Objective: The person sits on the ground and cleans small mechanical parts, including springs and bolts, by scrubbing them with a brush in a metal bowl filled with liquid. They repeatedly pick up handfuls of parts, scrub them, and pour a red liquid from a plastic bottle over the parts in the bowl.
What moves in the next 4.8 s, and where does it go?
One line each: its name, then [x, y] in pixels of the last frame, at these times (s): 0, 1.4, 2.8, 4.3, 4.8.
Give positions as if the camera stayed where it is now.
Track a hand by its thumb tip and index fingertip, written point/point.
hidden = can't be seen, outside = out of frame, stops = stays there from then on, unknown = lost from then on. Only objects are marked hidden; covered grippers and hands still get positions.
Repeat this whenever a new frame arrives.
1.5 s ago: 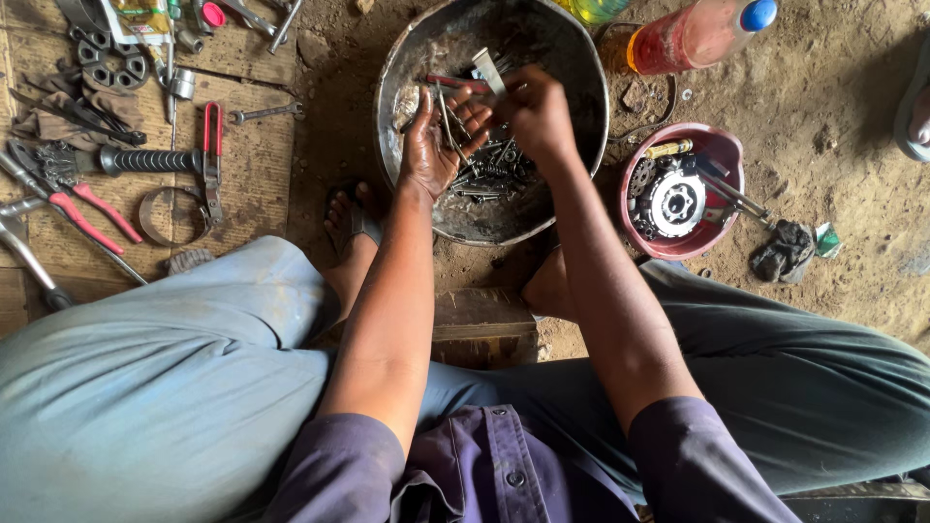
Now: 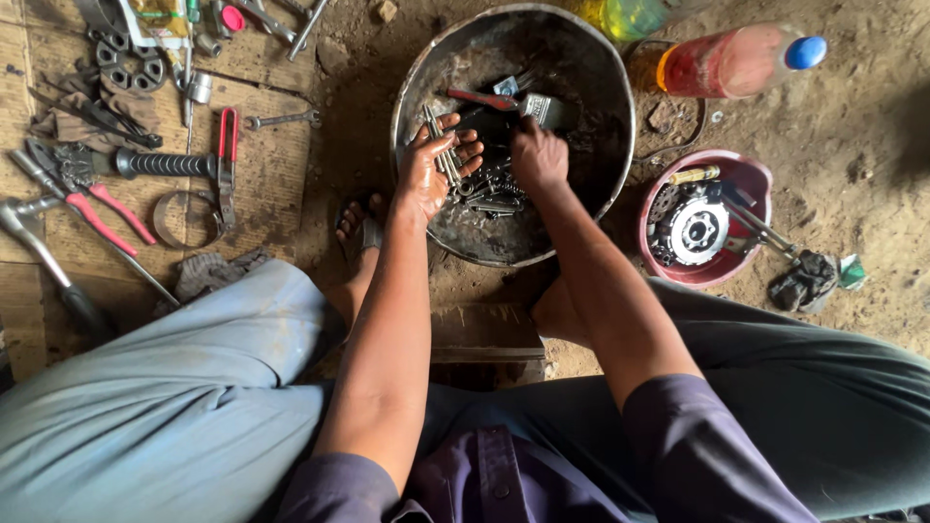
bunch of long metal bolts: [442, 145] [439, 138] [451, 166] [460, 172] [439, 145]
left hand: [449, 134]/[454, 117] [446, 117]/[446, 119] [449, 134]/[462, 144] [462, 134]/[480, 159] [453, 124]/[452, 125]
right hand: [522, 138]/[522, 134] [491, 206]/[493, 199] [527, 140]/[543, 136] [482, 171]/[469, 154] [501, 188]/[501, 170]

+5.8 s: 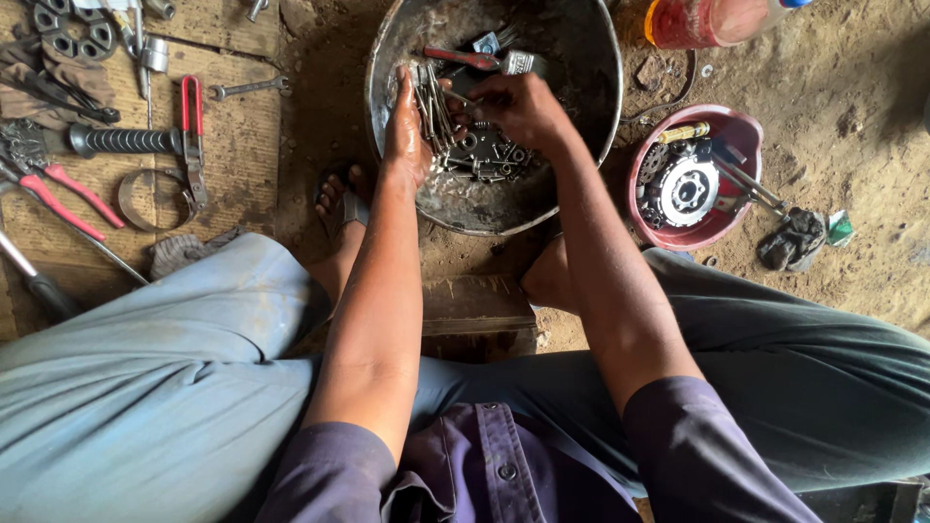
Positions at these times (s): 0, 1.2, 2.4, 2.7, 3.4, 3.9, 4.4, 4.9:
bunch of long metal bolts: [433, 109] [427, 124] [448, 80] [442, 63] [490, 88] [461, 121] [466, 114] [472, 105]
left hand: [397, 71]/[448, 86] [418, 89]/[431, 93] [487, 90]/[459, 67] [475, 67]/[420, 46] [474, 95]/[435, 21] [474, 148]/[462, 145] [482, 140]/[464, 118] [482, 109]/[474, 117]
right hand: [473, 114]/[473, 91] [475, 113]/[478, 111] [493, 87]/[462, 81] [478, 92]/[458, 81] [509, 77]/[495, 79] [469, 97]/[475, 104] [467, 104]/[480, 86] [470, 100]/[472, 88]

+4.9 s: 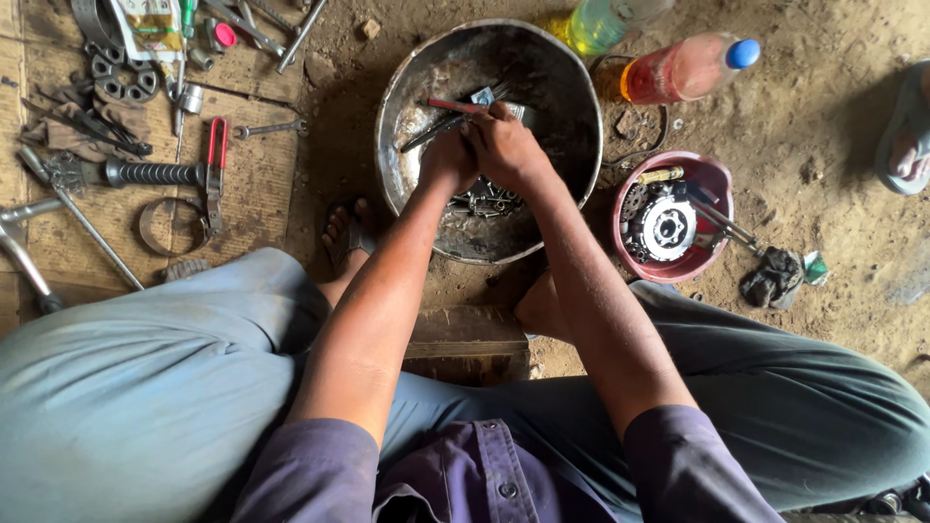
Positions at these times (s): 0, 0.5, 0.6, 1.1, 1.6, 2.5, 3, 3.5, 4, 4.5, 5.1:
bunch of long metal bolts: [468, 137] [474, 129] [473, 131] [469, 126] [449, 121] [430, 125] [439, 132] [434, 134] [432, 133] [442, 142] [453, 129]
left hand: [477, 140]/[470, 148] [496, 127]/[493, 126] [494, 123]/[496, 119] [494, 123]/[495, 118] [473, 112]/[473, 112] [450, 117]/[453, 121] [459, 124]/[462, 131] [456, 126]/[456, 130] [452, 126]/[455, 130] [469, 137]/[461, 136] [478, 126]/[482, 125]
right hand: [466, 129]/[468, 120] [544, 83]/[551, 25] [477, 129]/[462, 86] [497, 118]/[511, 51] [548, 159]/[561, 159] [517, 155]/[523, 131] [488, 204]/[489, 169] [508, 190]/[509, 179] [464, 222]/[454, 199] [508, 154]/[507, 145] [495, 153]/[496, 137]

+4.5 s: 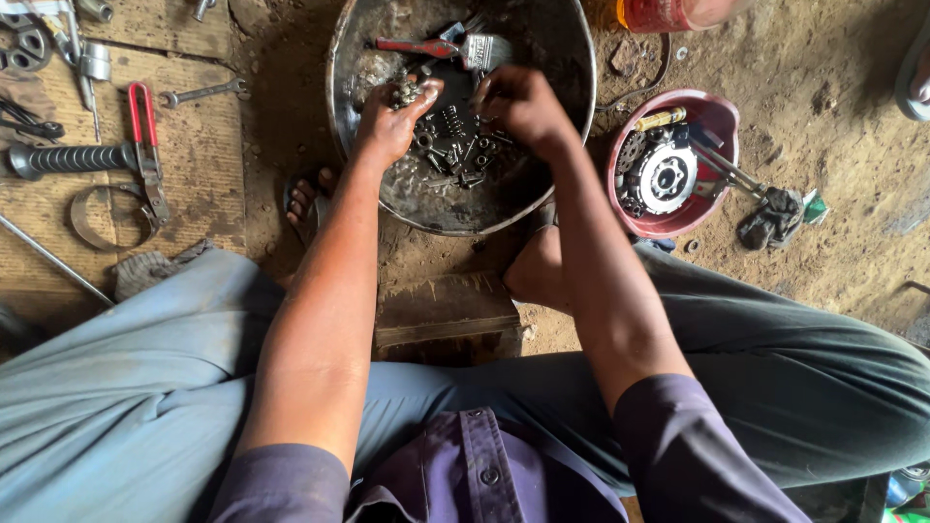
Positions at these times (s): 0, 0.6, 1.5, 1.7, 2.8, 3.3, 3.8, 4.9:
bunch of long metal bolts: [405, 96] [418, 79] [443, 98] [440, 93] [435, 86] [417, 92] [408, 85] [407, 98]
left hand: [436, 89]/[428, 87] [446, 75]/[451, 73] [472, 107]/[472, 107] [467, 104]/[466, 97] [466, 99]/[457, 109] [442, 92]/[443, 102] [438, 91]/[428, 92] [429, 100]/[431, 102]
right hand: [482, 108]/[480, 97] [469, 106]/[469, 86] [476, 68]/[474, 61] [471, 74]/[472, 59] [499, 80]/[502, 73] [525, 113]/[519, 111] [451, 79]/[459, 73] [470, 96]/[475, 83]

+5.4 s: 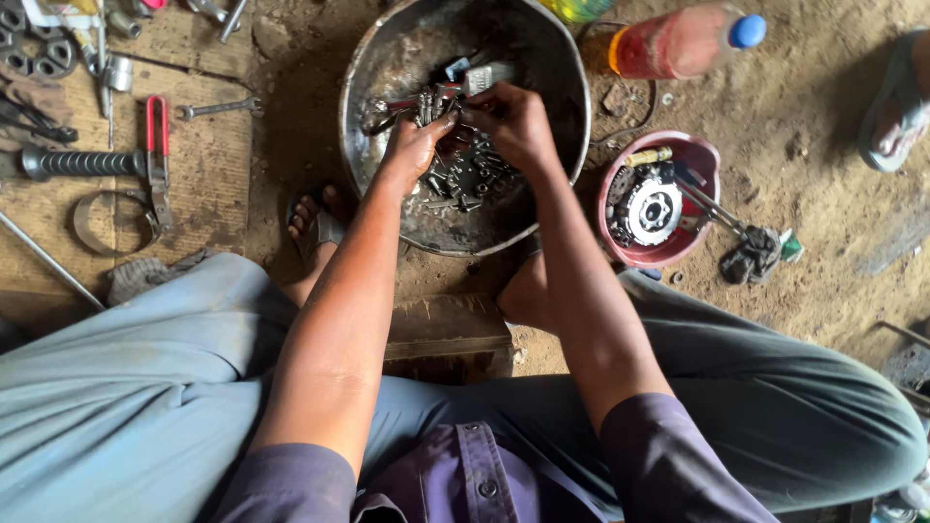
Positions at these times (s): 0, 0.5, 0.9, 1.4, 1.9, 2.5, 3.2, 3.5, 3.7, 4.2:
bunch of long metal bolts: [429, 115] [422, 117] [419, 119] [421, 128] [412, 130] [439, 125] [424, 126] [411, 119] [409, 121] [424, 117]
left hand: [455, 114]/[416, 125] [448, 123]/[453, 130] [445, 123]/[446, 139] [445, 131]/[448, 139] [441, 130]/[446, 136] [460, 143]/[463, 137] [447, 141]/[444, 141] [439, 130]/[428, 130] [437, 132]/[426, 130] [457, 126]/[441, 130]
right hand: [469, 115]/[473, 105] [476, 131]/[471, 117] [513, 171]/[517, 151] [507, 159]/[506, 159] [488, 142]/[492, 130] [480, 139]/[473, 124] [474, 118]/[470, 104] [477, 155]/[482, 143] [477, 156]/[482, 144] [524, 113]/[525, 104]

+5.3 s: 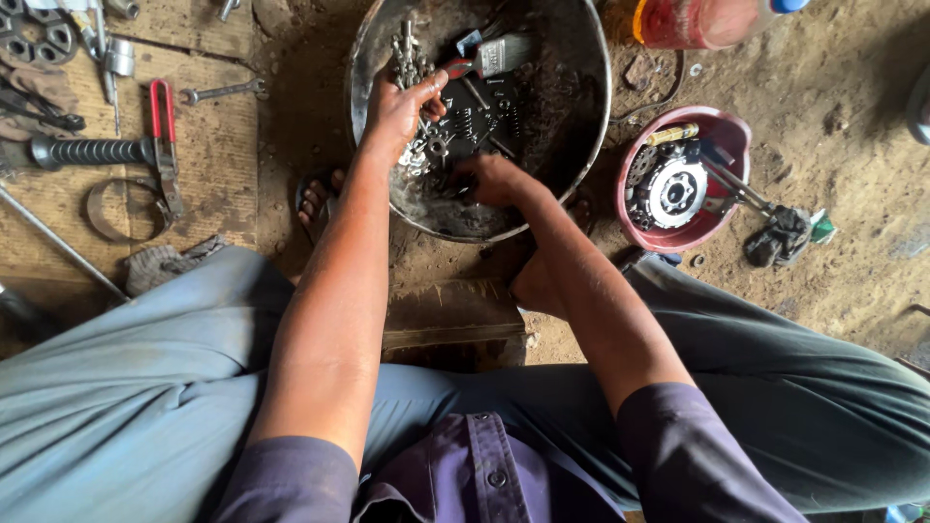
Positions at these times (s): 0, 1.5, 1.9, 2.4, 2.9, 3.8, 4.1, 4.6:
bunch of long metal bolts: [410, 70] [402, 79] [398, 80] [393, 73] [390, 74] [390, 75] [395, 77] [429, 104]
left hand: [443, 76]/[435, 78] [433, 78]/[429, 83] [433, 86]/[428, 87] [428, 79]/[425, 84] [423, 80]/[421, 89] [421, 79]/[420, 84] [427, 87]/[429, 103] [453, 117]/[450, 113]
right hand: [469, 199]/[453, 174] [471, 138]/[470, 119] [458, 134]/[482, 80] [515, 119]/[509, 96] [461, 153]/[458, 139] [506, 105]/[511, 97] [525, 75]/[513, 98] [500, 104]/[493, 97]

